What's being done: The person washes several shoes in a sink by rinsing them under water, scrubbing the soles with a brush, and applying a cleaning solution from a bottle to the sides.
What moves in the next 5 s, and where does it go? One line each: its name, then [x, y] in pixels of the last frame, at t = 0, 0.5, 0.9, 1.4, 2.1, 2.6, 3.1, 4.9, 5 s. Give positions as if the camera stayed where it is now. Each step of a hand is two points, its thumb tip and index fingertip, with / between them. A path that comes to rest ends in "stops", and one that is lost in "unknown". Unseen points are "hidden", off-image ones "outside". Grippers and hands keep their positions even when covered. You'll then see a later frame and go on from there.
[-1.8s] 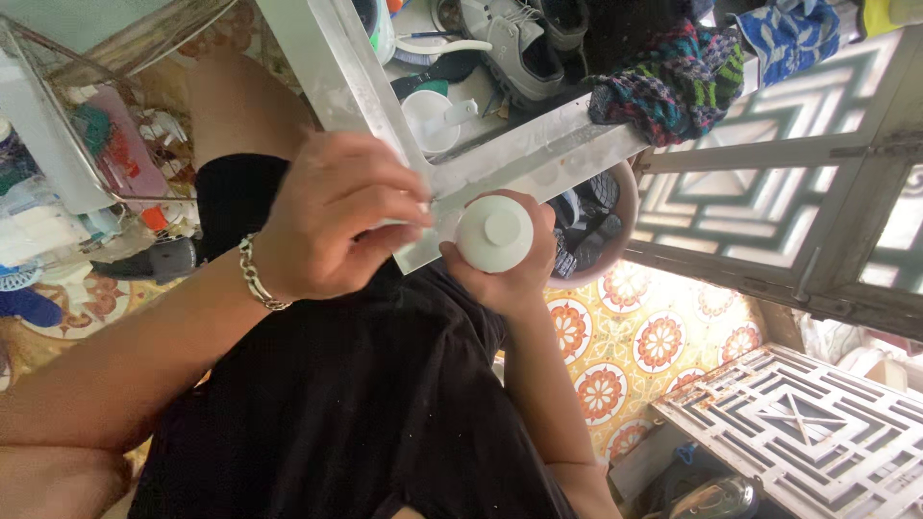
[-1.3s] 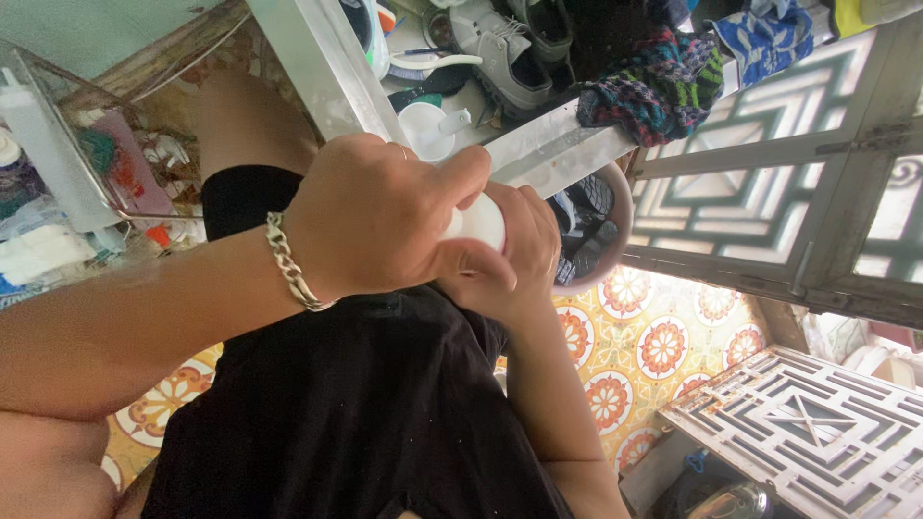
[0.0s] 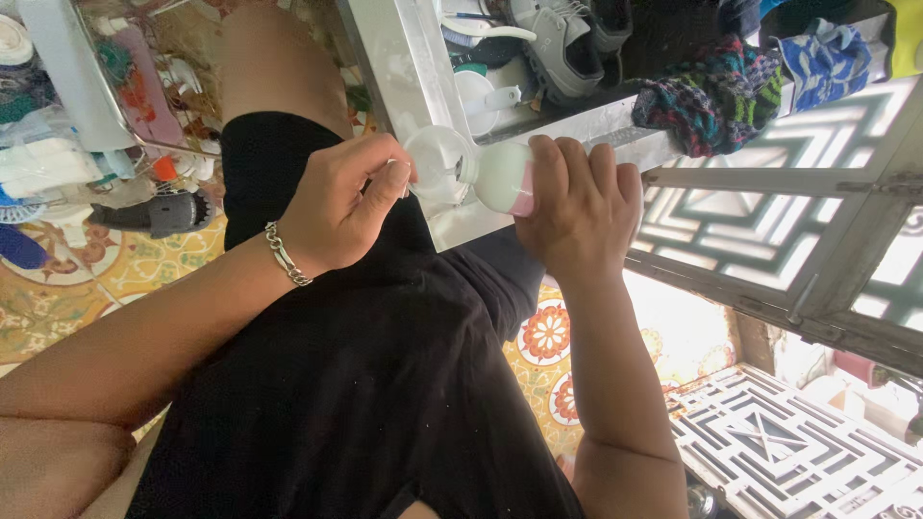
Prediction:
white bottle with pink label: [508, 179] [506, 182] [508, 180] [514, 179] [549, 207] [588, 210] [554, 62] [523, 92] [523, 92]
small white bottle cap: [395, 173] [393, 179] [393, 179] [463, 139] [578, 175] [605, 201] [572, 19] outside outside
clear plastic measuring cup: [437, 164] [437, 164] [437, 164] [437, 164] [437, 164] [437, 164] [444, 177] outside outside
left hand: [406, 167]/[407, 181] [404, 175]/[408, 187] [394, 171]/[406, 173] [473, 168]/[467, 120] [556, 190]/[604, 183] [510, 20]/outside [452, 207]/[468, 131] outside outside
right hand: [525, 175]/[541, 143] [530, 173]/[539, 143] [529, 179]/[542, 142] [495, 204]/[522, 153] [522, 230]/[558, 165] [553, 237]/[571, 178] [540, 71]/[566, 40] unknown

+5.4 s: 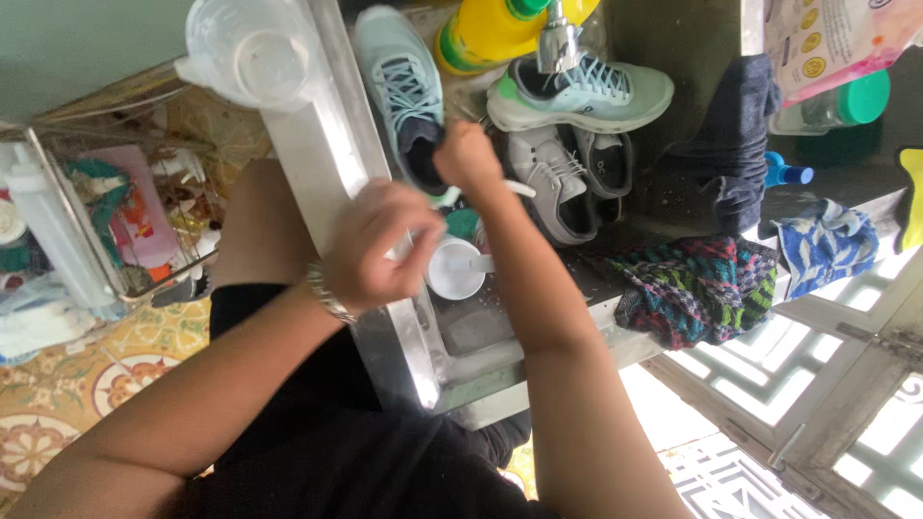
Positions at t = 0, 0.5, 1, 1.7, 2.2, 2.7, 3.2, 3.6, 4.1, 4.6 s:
light blue sneaker with green heel: [402, 98] [479, 119] [477, 81] [476, 94] [475, 90] [525, 67] [480, 70] [464, 67] [453, 59] [456, 3]
thin blue paintbrush: hidden hidden hidden hidden hidden [557, 237] [653, 264] hidden hidden hidden
left hand: [438, 228]/[430, 225] [508, 183]/[517, 181] [437, 51]/[459, 42] [430, 44]/[452, 36] [439, 43]/[455, 34] [452, 68]/[490, 53] [463, 36]/[491, 36] [453, 16]/[471, 16] outside [462, 59]/[496, 22]
right hand: [446, 142]/[452, 131] [510, 195]/[520, 161] [483, 156]/[483, 143] [428, 148]/[431, 126] [392, 171]/[393, 161] [493, 197]/[481, 186] [597, 177]/[605, 180] [502, 157]/[506, 144] [445, 160]/[442, 146] [481, 185]/[474, 169]

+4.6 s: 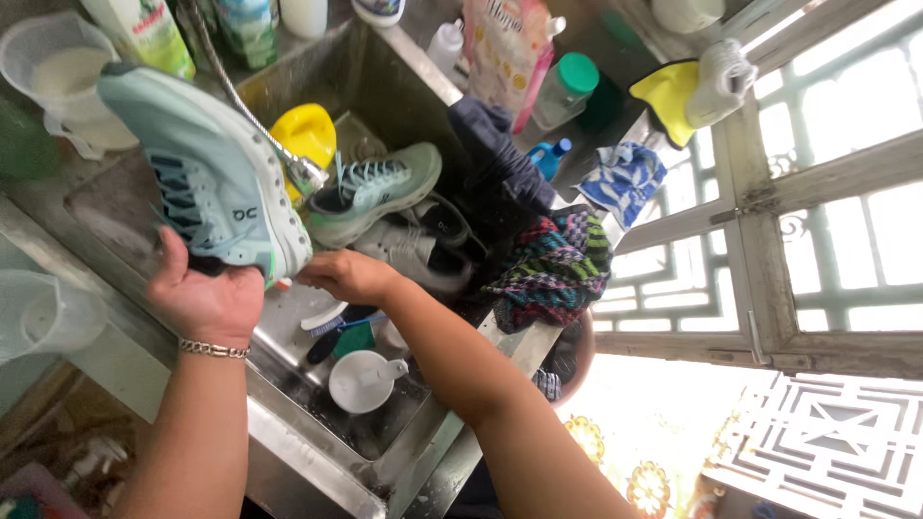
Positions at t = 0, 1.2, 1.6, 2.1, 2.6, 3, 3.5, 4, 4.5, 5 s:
light blue sneaker with green heel: [213, 176] [324, 376] [228, 386] [201, 364] [186, 358] [202, 363] [215, 348] [202, 365] [175, 431] [200, 422]
light grey sneaker with dark sole: [415, 254] [415, 254] [415, 254] [396, 224] [367, 234] [282, 213] [263, 227] stops
white scrub brush with black bristles and grey grip: hidden hidden hidden hidden hidden hidden hidden hidden [456, 263] [72, 297]
long dark blue paintbrush: hidden [542, 335] [428, 273] [403, 237] stops
left hand: [160, 230]/[187, 187] [295, 397]/[335, 371] [160, 432]/[222, 371] [96, 407]/[144, 361] [123, 415]/[146, 379] [139, 409]/[161, 375] [128, 391]/[168, 352] [100, 427]/[187, 367] [101, 491]/[183, 401] [161, 421]/[208, 381]
right hand: [312, 285]/[296, 278] [507, 381]/[546, 335] [458, 302]/[447, 276] [429, 224]/[443, 213] [390, 227]/[396, 218] [371, 237]/[374, 231] [443, 245]/[466, 209] [443, 223]/[462, 213] [502, 234]/[472, 235] [96, 302]/[56, 284]

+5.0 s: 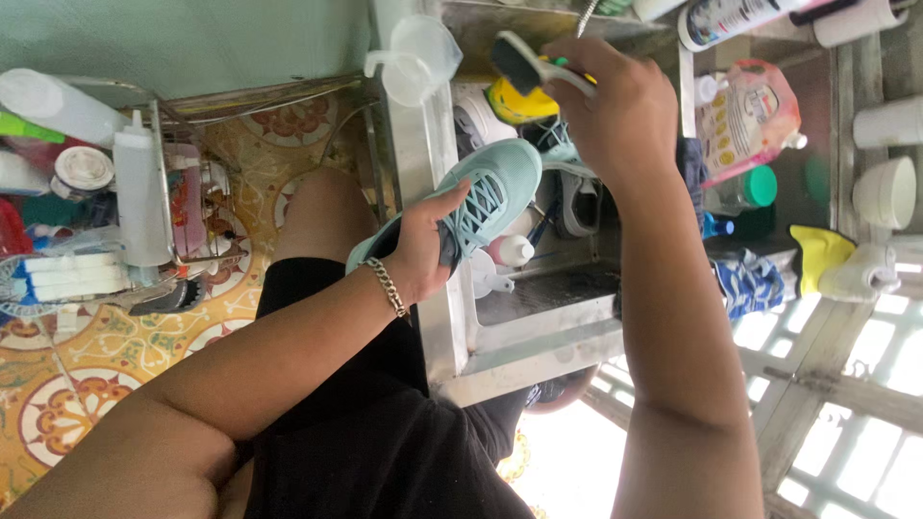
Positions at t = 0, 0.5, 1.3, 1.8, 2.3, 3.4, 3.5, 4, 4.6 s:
light blue sneaker with green heel: [469, 206] [453, 200] [470, 212] [491, 232] [491, 238] [486, 241] [487, 245] [504, 239] [509, 237]
white scrub brush with black bristles and grey grip: [545, 69] [558, 83] [579, 105] [607, 257] [607, 256] [574, 261] [585, 267] stops
left hand: [461, 185]/[490, 186] [455, 175]/[479, 180] [506, 225]/[517, 225] [550, 294]/[548, 264] [548, 306]/[550, 283] [536, 316]/[535, 287] [535, 317]/[535, 288] [538, 312]/[544, 285] [531, 299]/[542, 272]
right hand: [551, 83]/[551, 55] [426, 44]/[431, 50] [592, 129]/[595, 99] [598, 267]/[615, 252] [597, 259]/[609, 249] [577, 270]/[589, 258] [578, 271]/[590, 260] [581, 282]/[595, 271] [581, 281]/[595, 270]

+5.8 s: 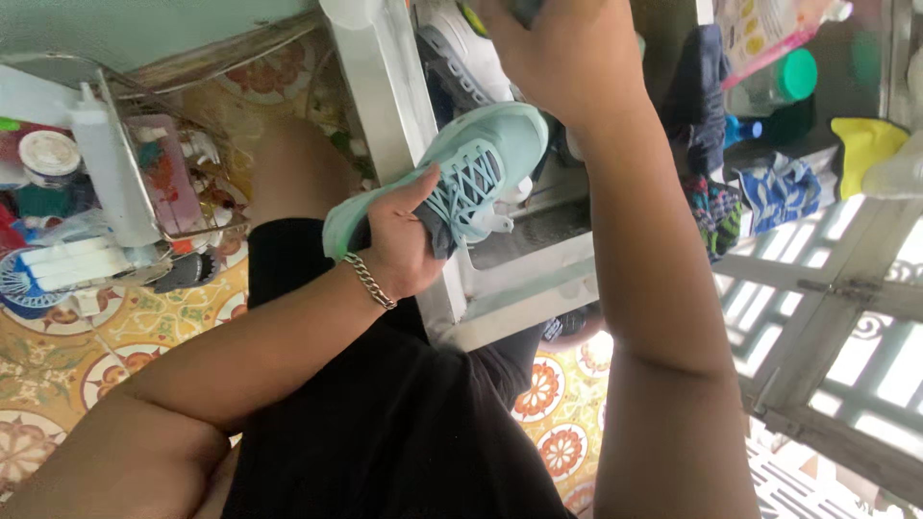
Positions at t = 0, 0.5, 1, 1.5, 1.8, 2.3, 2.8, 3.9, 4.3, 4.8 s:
light blue sneaker with green heel: [454, 180] [431, 186] [448, 179] [473, 208] [474, 192] [491, 208] [477, 209] [476, 209] [472, 214] [528, 175]
white scrub brush with black bristles and grey grip: hidden hidden [493, 19] [584, 201] [608, 217] [580, 224] [621, 223] [574, 242] [611, 231] [610, 187]
left hand: [431, 167]/[471, 159] [414, 147]/[459, 146] [424, 154]/[470, 160] [507, 250]/[519, 231] [518, 267]/[529, 229] [541, 304]/[549, 246] [534, 321]/[532, 254] [534, 324]/[533, 254] [534, 323]/[528, 263] [501, 171]/[534, 158]

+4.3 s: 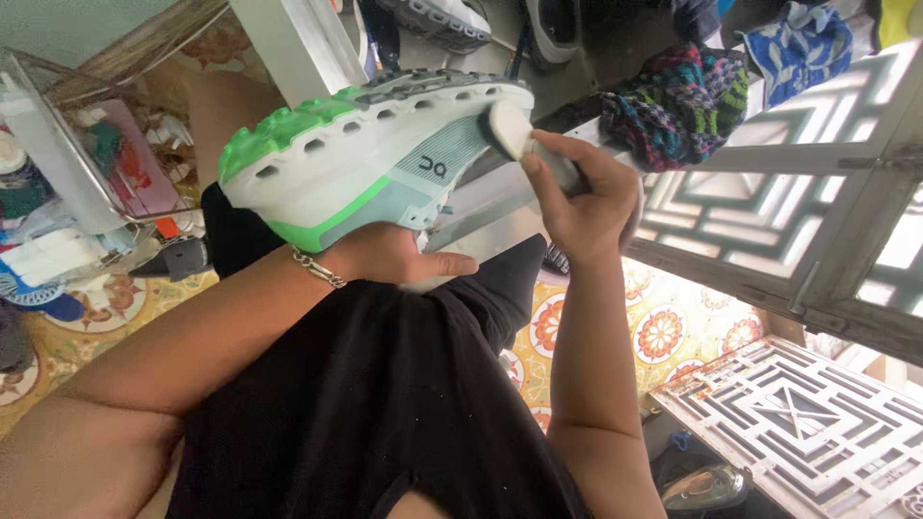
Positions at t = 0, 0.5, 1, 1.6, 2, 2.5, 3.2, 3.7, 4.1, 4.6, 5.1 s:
light blue sneaker with green heel: [375, 161] [406, 100] [450, 89] [448, 114] [460, 121] [457, 119] [415, 103] [384, 135] [377, 146] [368, 107] [411, 124]
white scrub brush with black bristles and grey grip: [531, 144] [545, 94] [499, 127] [500, 147] [523, 125] [498, 150] [501, 119] outside outside [448, 33] [489, 113]
left hand: [470, 267]/[457, 203] [361, 102]/[416, 77] [336, 58]/[436, 60] [349, 73]/[439, 71] [355, 86]/[451, 88] [342, 80]/[450, 89] [309, 90]/[417, 80] [331, 112]/[398, 94] [325, 107]/[395, 89] [255, 63]/[360, 55] [303, 75]/[420, 74]
right hand: [512, 160]/[525, 137] [537, 113]/[558, 80] [473, 134]/[492, 95] [496, 175]/[521, 148] [512, 157]/[529, 142] [490, 175]/[506, 159] [487, 150]/[504, 117] outside outside [465, 70]/[476, 12] [492, 151]/[509, 115]

